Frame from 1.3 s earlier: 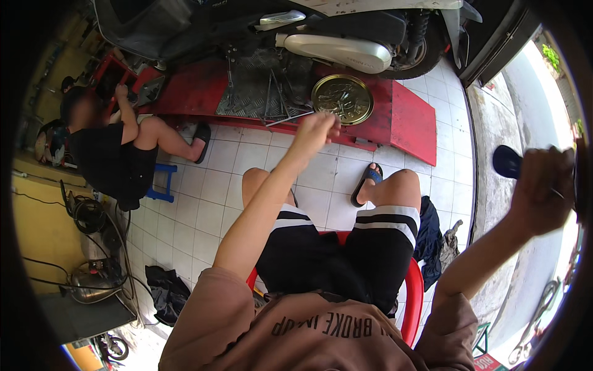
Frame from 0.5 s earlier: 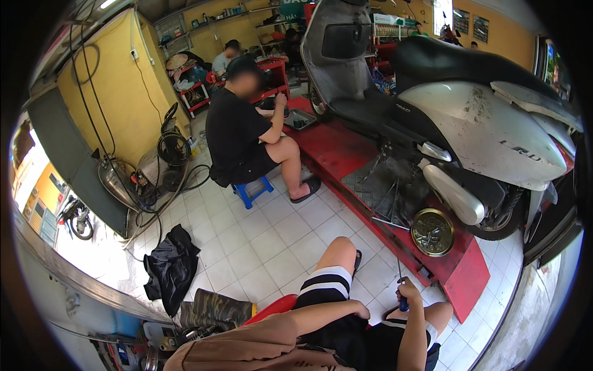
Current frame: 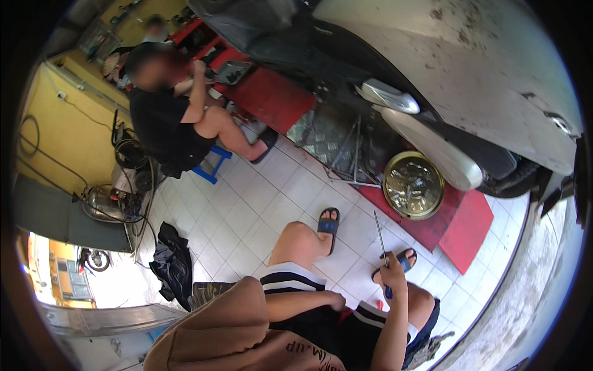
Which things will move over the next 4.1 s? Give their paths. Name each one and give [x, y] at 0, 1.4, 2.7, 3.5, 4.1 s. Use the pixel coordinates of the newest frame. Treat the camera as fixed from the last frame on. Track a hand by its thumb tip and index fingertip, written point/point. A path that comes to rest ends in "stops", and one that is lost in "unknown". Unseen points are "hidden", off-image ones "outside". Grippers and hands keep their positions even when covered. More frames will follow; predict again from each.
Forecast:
blue-handled screwdriver: [385, 262] [412, 208] [462, 208] [472, 217] [486, 216]
left hand: [353, 313]/[342, 308] [401, 228]/[400, 223] [437, 245]/[445, 223] [445, 260]/[450, 237] [458, 259]/[452, 240]
right hand: [388, 268]/[388, 257] [412, 225]/[418, 225] [460, 214]/[459, 208] [470, 216]/[463, 211] [484, 220]/[472, 206]

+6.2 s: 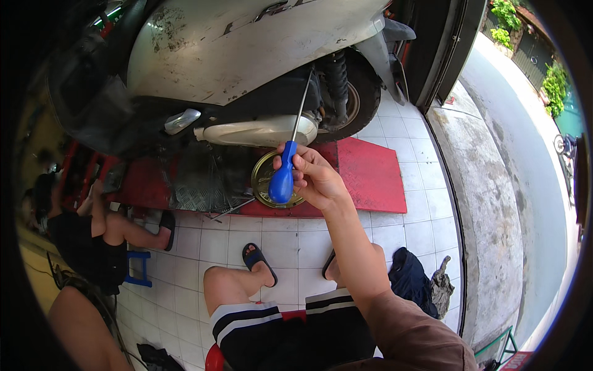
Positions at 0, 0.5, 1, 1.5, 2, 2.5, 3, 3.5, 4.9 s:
blue-handled screwdriver: [292, 144] [292, 142] [294, 142] [304, 134] [301, 133] [298, 134] [300, 137] [307, 138] [307, 137]
right hand: [297, 152]/[281, 147] [297, 150]/[282, 147] [314, 143]/[291, 146] [312, 137]/[294, 141] [312, 143]/[287, 133] [304, 144]/[285, 143] [305, 144]/[287, 149] [314, 144]/[293, 144] [320, 151]/[290, 138]

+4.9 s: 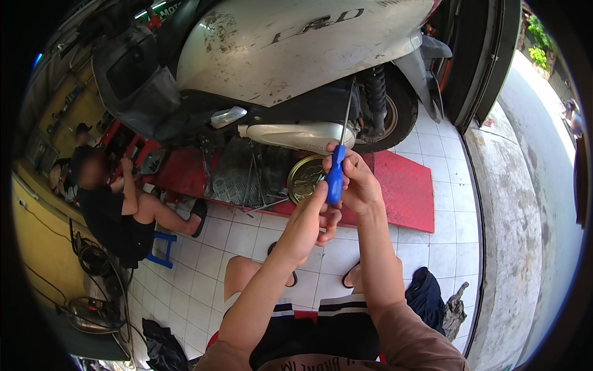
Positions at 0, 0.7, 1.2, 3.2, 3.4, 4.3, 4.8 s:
blue-handled screwdriver: [341, 146] [332, 147] [337, 147] [331, 149] [335, 147] [368, 163] [356, 156]
left hand: [327, 183]/[339, 205] [316, 184]/[332, 201] [328, 190]/[328, 187] [331, 195]/[315, 180] [334, 185]/[320, 177] [349, 99]/[350, 84] [355, 92]/[349, 86]
right hand: [351, 160]/[326, 145] [351, 151]/[323, 146] [346, 154]/[326, 150] [338, 158]/[318, 150] [342, 156]/[322, 153] [371, 170]/[354, 174] [357, 158]/[340, 164]

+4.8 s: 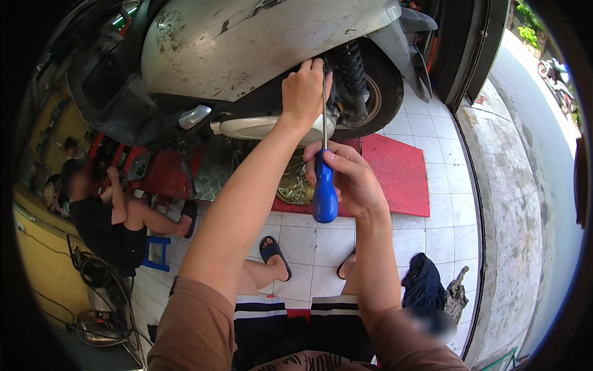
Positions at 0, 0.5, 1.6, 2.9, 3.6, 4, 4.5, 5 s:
blue-handled screwdriver: [324, 150] [365, 182] [342, 192] [316, 200] stops
metal T-handle socket wrench: [241, 182] [241, 182] [241, 182] [241, 182] [242, 184] [239, 185] [208, 196] [287, 245]
left hand: [327, 74]/[320, 68] [309, 146]/[306, 144] [291, 222]/[287, 218] [268, 205]/[262, 202] [259, 209]/[253, 204] [258, 200]/[255, 195] [212, 192]/[220, 199] [333, 271]/[327, 269]
right hand: [327, 152]/[308, 159] [361, 187]/[357, 191] [351, 195]/[357, 196] [341, 205]/[349, 198] [328, 200]/[333, 193] [324, 198]/[330, 194] [310, 204]/[313, 205] [284, 219]/[278, 226]

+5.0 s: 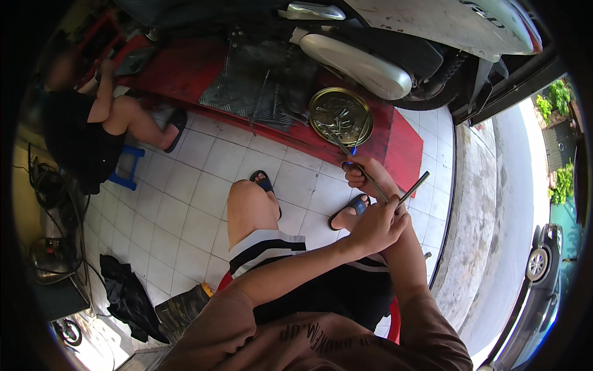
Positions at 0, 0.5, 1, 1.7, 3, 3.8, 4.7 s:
metal T-handle socket wrench: [371, 181] [382, 152] [388, 156] [340, 152] stops
left hand: [403, 215]/[394, 213] [326, 124]/[326, 123] [314, 121]/[315, 118] [307, 105]/[308, 105] [307, 103]/[308, 102] [309, 104]/[306, 102] [328, 125]/[318, 101]
right hand: [348, 155]/[337, 160] [376, 141]/[364, 136] [379, 140]/[371, 135] [340, 154]/[327, 148] [336, 158]/[330, 149] [338, 157]/[334, 149] [335, 159]/[333, 154]

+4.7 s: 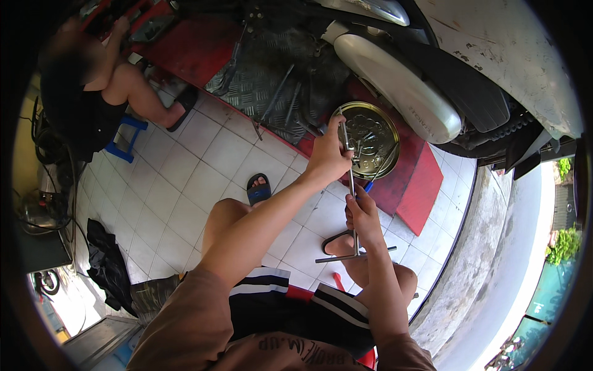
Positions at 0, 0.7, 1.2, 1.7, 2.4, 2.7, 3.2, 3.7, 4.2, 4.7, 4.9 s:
metal T-handle socket wrench: [353, 193] [352, 190] [382, 153] [363, 141] [349, 121] [348, 119] [340, 116] [295, 89] [274, 83] [282, 96] [280, 95]
small metal bolt: [340, 111] [371, 96] [388, 42] hidden hidden hidden hidden hidden hidden hidden hidden
left hand: [349, 152]/[344, 119] [364, 143]/[368, 109] [397, 82]/[393, 57] [375, 67]/[373, 44] [358, 46]/[358, 31] [356, 43]/[356, 28] [339, 37]/[340, 30] [227, 117]/[229, 131] [204, 96]/[213, 99] [262, 159]/[264, 149] [254, 151]/[256, 124]
right hand: [347, 196]/[346, 187] [336, 249]/[329, 252] [370, 196]/[361, 214] [350, 179]/[340, 196] [333, 143]/[323, 163] [333, 139]/[321, 158] [323, 126]/[314, 149] [291, 91]/[275, 103] [257, 108]/[255, 113] [258, 118]/[252, 123] [263, 116]/[257, 121]

